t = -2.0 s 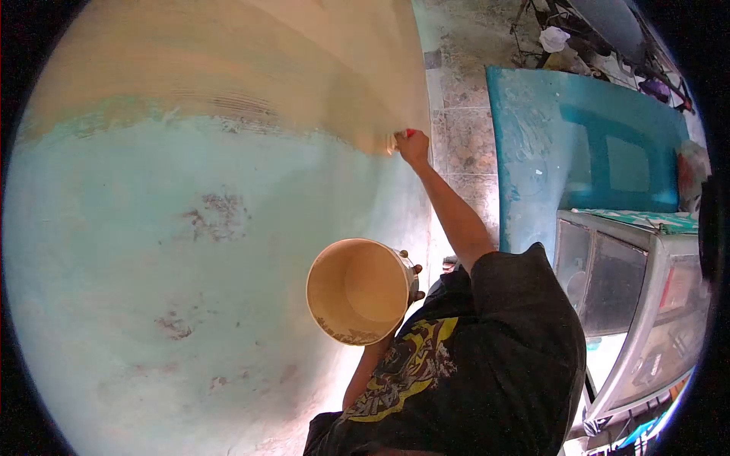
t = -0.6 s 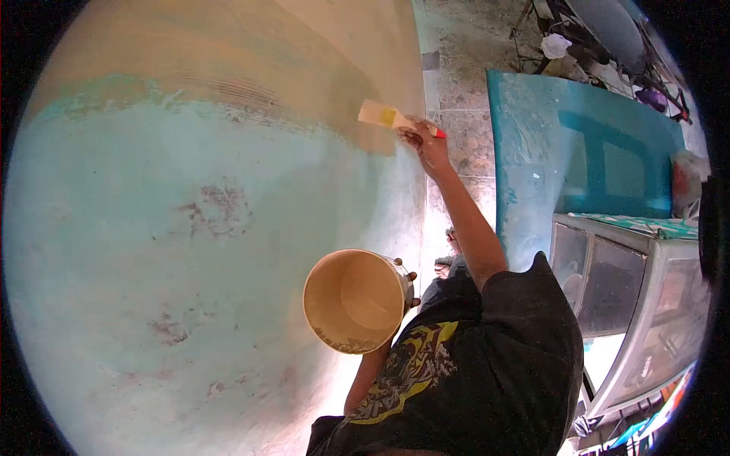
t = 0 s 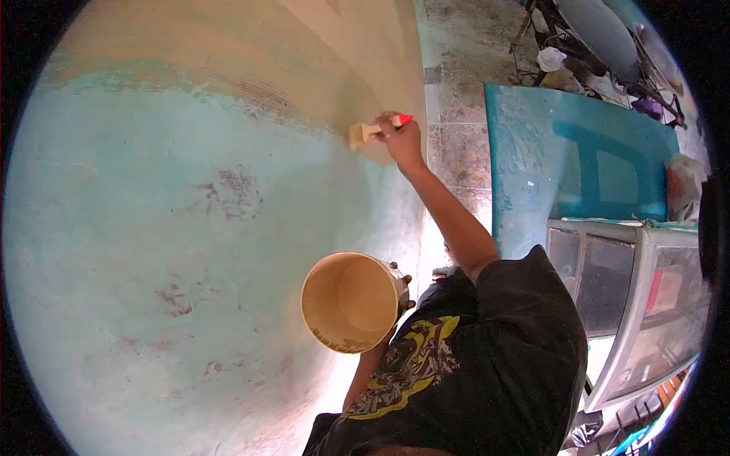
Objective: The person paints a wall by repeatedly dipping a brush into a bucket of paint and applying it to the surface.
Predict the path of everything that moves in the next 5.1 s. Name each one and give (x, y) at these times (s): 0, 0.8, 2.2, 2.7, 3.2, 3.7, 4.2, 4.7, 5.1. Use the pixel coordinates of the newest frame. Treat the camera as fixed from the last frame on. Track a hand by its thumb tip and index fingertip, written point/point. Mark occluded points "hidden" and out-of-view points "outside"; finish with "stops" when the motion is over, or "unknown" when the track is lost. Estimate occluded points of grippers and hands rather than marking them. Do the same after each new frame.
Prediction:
paint bucket: (352, 303) (347, 308) (348, 298) (351, 294) (349, 293) (353, 298) (354, 288) (366, 302) (356, 286)
paintbrush with red-tipped handle: (378, 129) (359, 124) (355, 128) (319, 100) (300, 110) (359, 124) (115, 175) (355, 313) (311, 332)
left hand: (373, 297)/(380, 265) (350, 295)/(374, 269) (343, 292)/(364, 264) (346, 289)/(369, 261) (348, 294)/(369, 262) (392, 303)/(388, 268) (362, 318)/(371, 265) (337, 317)/(368, 277) (319, 320)/(350, 269)
right hand: (378, 117)/(377, 120) (365, 114)/(363, 120) (365, 116)/(363, 121) (336, 87)/(334, 94) (296, 105)/(304, 108) (362, 112)/(365, 116) (90, 132)/(105, 137) (363, 321)/(363, 306) (304, 348)/(324, 320)

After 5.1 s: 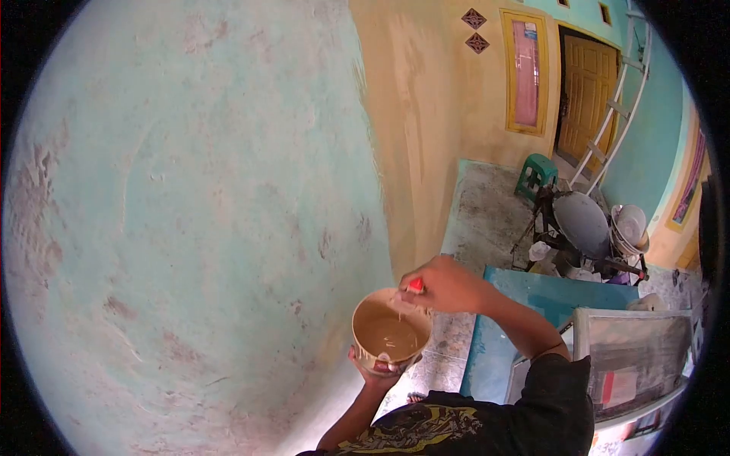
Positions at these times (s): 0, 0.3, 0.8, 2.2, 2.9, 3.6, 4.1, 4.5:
paint bucket: (390, 332) (398, 313) (397, 309) (389, 304) (388, 305) (388, 307) (400, 317) (410, 315)
paintbrush with red-tipped handle: (407, 295) (432, 260) (434, 257) (434, 254) (443, 248) (444, 109) (378, 3) (378, 45)
left hand: (352, 347)/(387, 324) (358, 331)/(390, 305) (350, 330)/(389, 301) (346, 323)/(381, 296) (346, 325)/(383, 296) (346, 326)/(382, 298) (359, 336)/(391, 311) (368, 330)/(398, 310)
right hand: (402, 300)/(413, 294) (418, 261)/(439, 261) (420, 262)/(434, 257) (428, 258)/(435, 251) (439, 251)/(445, 246) (457, 101)/(456, 106) outside/(391, 2) (380, 35)/(389, 39)

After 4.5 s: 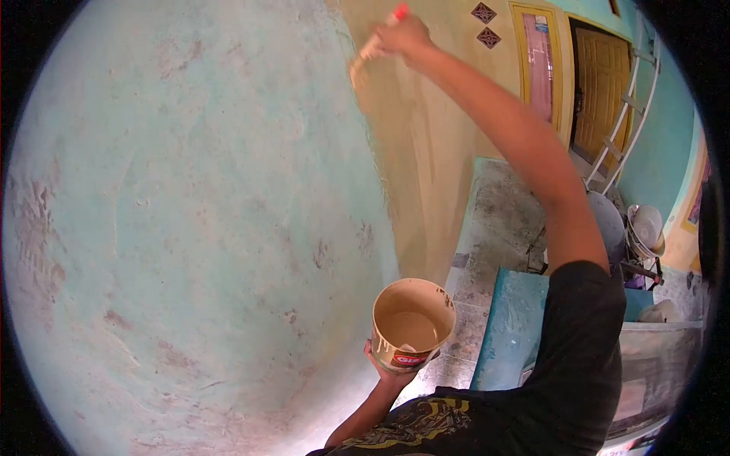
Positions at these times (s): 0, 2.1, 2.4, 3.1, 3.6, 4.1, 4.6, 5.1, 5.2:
paint bucket: (412, 324) (407, 318) (404, 320) (405, 313) (393, 331) (376, 347) (377, 362) (379, 353) (379, 351)
paintbrush with red-tipped handle: (374, 44) (356, 3) (406, 6) (414, 93) (415, 152) (406, 167) (396, 118) (425, 246) (415, 211)
left hand: (368, 338)/(401, 317) (369, 333)/(401, 313) (365, 336)/(398, 316) (369, 328)/(402, 310) (361, 343)/(395, 325) (348, 355)/(380, 335) (348, 367)/(379, 348) (350, 358)/(380, 341) (353, 356)/(381, 340)
right hand: (374, 33)/(385, 37) outside (407, 9)/(419, 10) outside (412, 140)/(423, 136) (416, 159)/(408, 163) (397, 108)/(400, 115) (424, 235)/(427, 240) (415, 203)/(423, 209)

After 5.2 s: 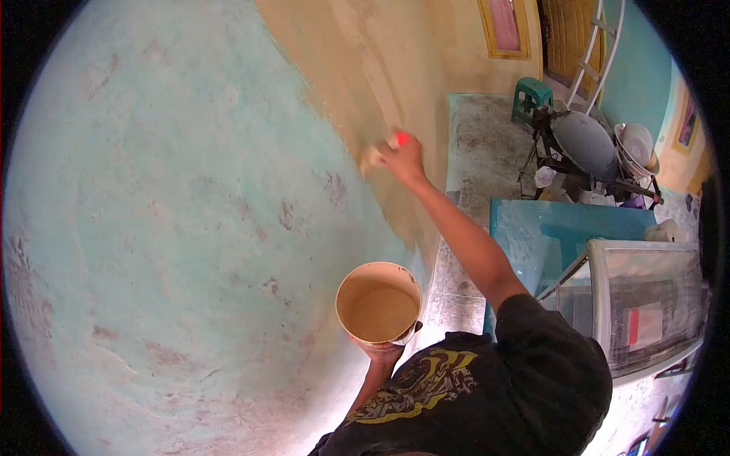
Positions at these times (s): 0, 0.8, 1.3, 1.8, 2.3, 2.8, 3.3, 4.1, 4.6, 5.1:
paint bucket: (378, 304) (378, 297) (382, 298) (384, 295) (383, 294) (390, 285) (388, 286) (391, 286) (387, 286) (384, 283)
paintbrush with red-tipped handle: (382, 152) (372, 144) (385, 154) (365, 123) (379, 103) (343, 32) (331, 68) (328, 56) outside (350, 93)
left hand: (352, 315)/(378, 292) (364, 307)/(385, 288) (374, 302)/(391, 285) (366, 305)/(386, 284) (370, 306)/(384, 285) (372, 296)/(387, 277) (369, 300)/(385, 280) (380, 298)/(392, 277) (369, 298)/(384, 277) (375, 293)/(384, 271)
right hand: (380, 143)/(390, 148) (376, 143)/(384, 150) (386, 143)/(392, 147) (365, 119)/(370, 119) (378, 99)/(382, 103) (339, 36)/(348, 40) (324, 69)/(338, 69) (327, 57)/(339, 60) outside (347, 94)/(355, 95)

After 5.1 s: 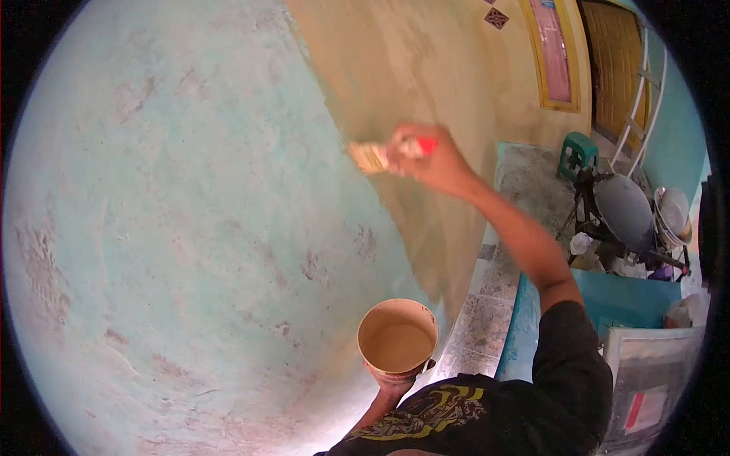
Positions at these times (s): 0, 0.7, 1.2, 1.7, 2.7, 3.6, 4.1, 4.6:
paint bucket: (397, 340) (402, 337) (404, 336) (405, 336) (396, 333) (390, 377) (395, 395) (389, 389)
paintbrush with red-tipped handle: (391, 153) (340, 35) (372, 120) (323, 47) hidden (407, 196) (388, 390) (389, 398)
left hand: (385, 349)/(400, 327) (397, 350)/(404, 325) (402, 351)/(404, 324) (410, 353)/(403, 323) (410, 357)/(402, 324) (369, 386)/(395, 363) (365, 403)/(396, 383) (357, 400)/(390, 380)
right hand: (387, 154)/(396, 155) (339, 31)/(344, 33) (369, 120)/(373, 125) (333, 32)/(337, 35) (322, 8)/outside (410, 194)/(416, 206) (386, 395)/(393, 388) (378, 401)/(395, 393)

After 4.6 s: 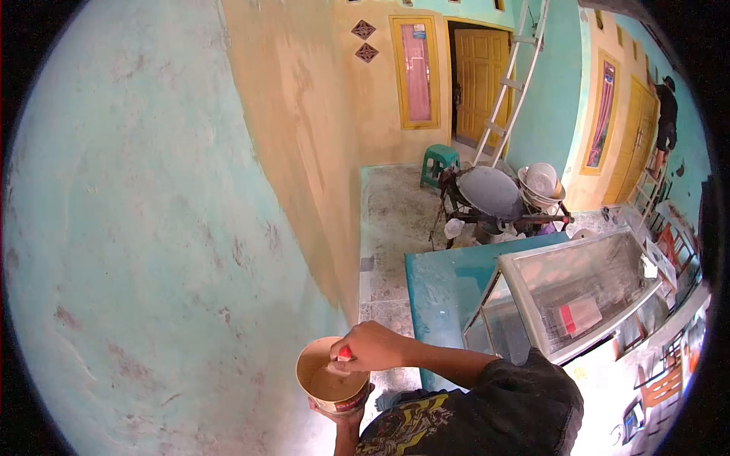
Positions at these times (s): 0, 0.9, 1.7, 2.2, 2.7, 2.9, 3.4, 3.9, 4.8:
paint bucket: (332, 376) (333, 377) (336, 378) (334, 378) (329, 378) (324, 377) (322, 375) (317, 376) (312, 370)
paintbrush with red-tipped handle: (341, 361) (352, 352) (371, 338) (373, 340) (372, 339) (372, 339) (370, 339) (365, 340) (369, 299)
left hand: (308, 396)/(328, 369) (301, 400)/(323, 371) (306, 398)/(327, 370) (305, 400)/(326, 371) (301, 399)/(326, 368) (301, 397)/(329, 367) (295, 398)/(323, 367) (291, 397)/(318, 367) (339, 377)/(335, 354)
right hand: (334, 366)/(344, 358) (351, 354)/(355, 347) (369, 339)/(377, 333) (370, 341)/(379, 335) (369, 340)/(377, 335) (370, 340)/(374, 336) (368, 339)/(371, 337) (365, 338)/(368, 338) (371, 293)/(373, 296)

